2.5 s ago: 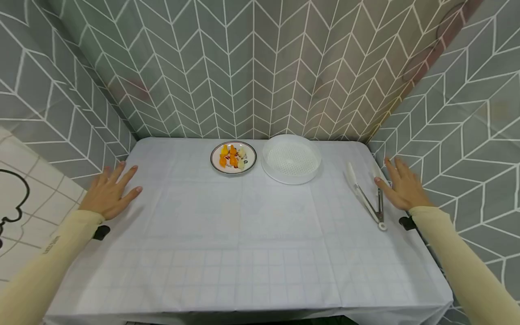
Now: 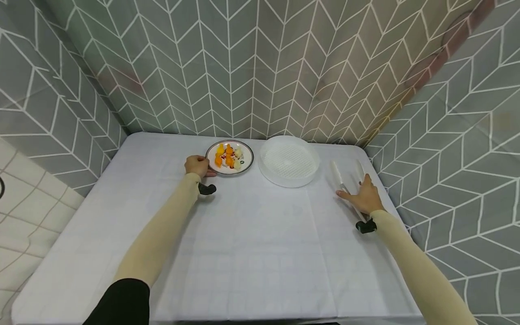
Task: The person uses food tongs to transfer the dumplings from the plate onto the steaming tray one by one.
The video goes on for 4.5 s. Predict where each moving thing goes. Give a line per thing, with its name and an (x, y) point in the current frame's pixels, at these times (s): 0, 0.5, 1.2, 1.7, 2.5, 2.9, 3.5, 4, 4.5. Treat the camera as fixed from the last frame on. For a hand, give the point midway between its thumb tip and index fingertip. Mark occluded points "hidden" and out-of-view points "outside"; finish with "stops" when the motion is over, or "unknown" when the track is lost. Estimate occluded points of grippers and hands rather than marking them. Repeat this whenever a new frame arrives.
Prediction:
white-tipped metal food tongs: (352, 188) (326, 178) (274, 172) (250, 172) (243, 173) (243, 175) (239, 172) stops
right hand: (353, 183) (323, 172) (274, 167) (250, 173) (244, 182) (245, 184) (244, 181) (245, 177) (247, 178)

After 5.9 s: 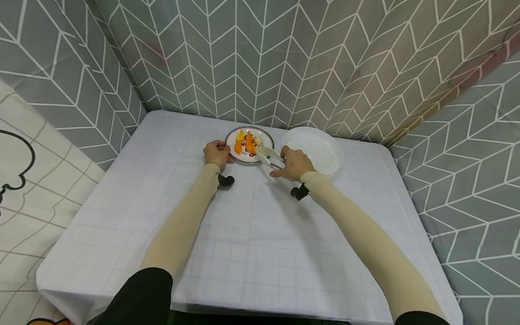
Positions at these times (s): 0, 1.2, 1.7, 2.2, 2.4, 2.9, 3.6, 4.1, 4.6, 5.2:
white-tipped metal food tongs: (273, 159) (311, 154) (310, 156) (309, 158) (310, 159) (312, 157) (303, 143) (278, 150) (263, 155) (262, 156)
pale cream dumpling: (261, 151) (297, 143) (294, 146) stops
right hand: (274, 166) (312, 158) (310, 161) (310, 162) (309, 164) (312, 161) (304, 146) (279, 155) (266, 163) (263, 161)

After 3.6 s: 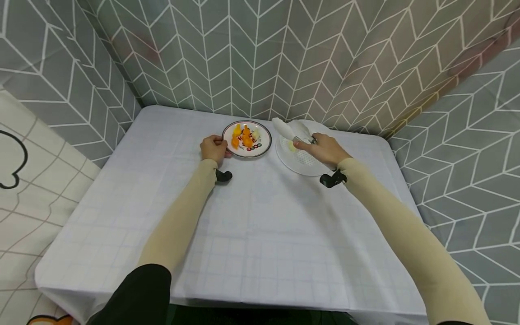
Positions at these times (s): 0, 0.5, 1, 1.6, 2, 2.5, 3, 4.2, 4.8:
white-tipped metal food tongs: (300, 137) (275, 144) (260, 150) (259, 151) (261, 151) (268, 147) (301, 135) (318, 151) (319, 149)
orange dumpling: (248, 142) (248, 142) (248, 142) (248, 142) (248, 142) (256, 138) (287, 124) (306, 140) (306, 139)
right hand: (301, 140) (276, 150) (263, 158) (260, 156) (261, 155) (270, 153) (302, 140) (322, 154) (323, 153)

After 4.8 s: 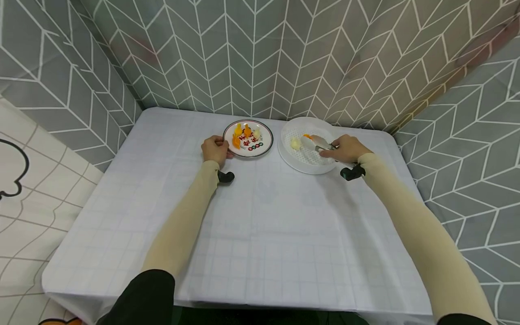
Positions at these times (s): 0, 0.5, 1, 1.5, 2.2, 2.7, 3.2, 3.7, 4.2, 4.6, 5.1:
white-tipped metal food tongs: (321, 147) (318, 135) (279, 139) (271, 139) (268, 142) (267, 142) (273, 139) (306, 126) (337, 138) (332, 146) (330, 147)
pale cream dumpling: (257, 134) (257, 134) (257, 134) (257, 134) (257, 134) (257, 135) (259, 130) (291, 116) (324, 129) (320, 139) (319, 140)
right hand: (325, 151) (317, 142) (284, 142) (274, 150) (270, 151) (270, 151) (274, 146) (308, 134) (339, 146) (336, 156) (335, 155)

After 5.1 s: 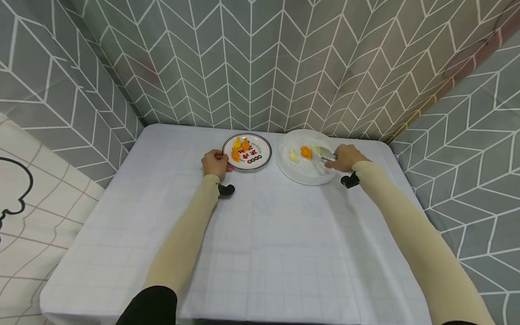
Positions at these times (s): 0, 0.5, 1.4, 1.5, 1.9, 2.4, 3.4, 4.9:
white-tipped metal food tongs: (327, 157) (330, 156) (311, 135) (303, 135) (271, 148) (260, 157) (260, 155) (295, 137)
orange dumpling: (245, 144) (245, 144) (245, 144) (245, 144) (245, 144) (245, 144) (248, 143) (283, 126)
right hand: (332, 165) (335, 163) (315, 145) (306, 146) (274, 156) (260, 164) (262, 165) (298, 149)

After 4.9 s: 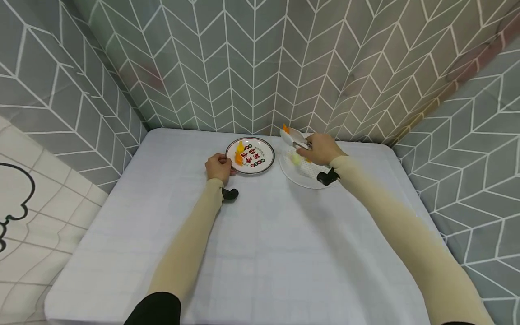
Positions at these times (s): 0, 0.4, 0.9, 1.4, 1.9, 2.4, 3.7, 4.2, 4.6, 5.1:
white-tipped metal food tongs: (298, 141) (339, 153) (347, 165) (342, 165) (338, 166) (338, 165) (293, 143) (261, 161) (256, 164) (253, 166)
orange dumpling: (286, 129) (326, 141) (331, 154) (326, 157) (324, 160) (324, 160) hidden (324, 164) stops
right hand: (302, 153) (340, 162) (349, 173) (348, 171) (346, 170) (347, 170) (294, 147) (262, 166) (256, 171) (253, 171)

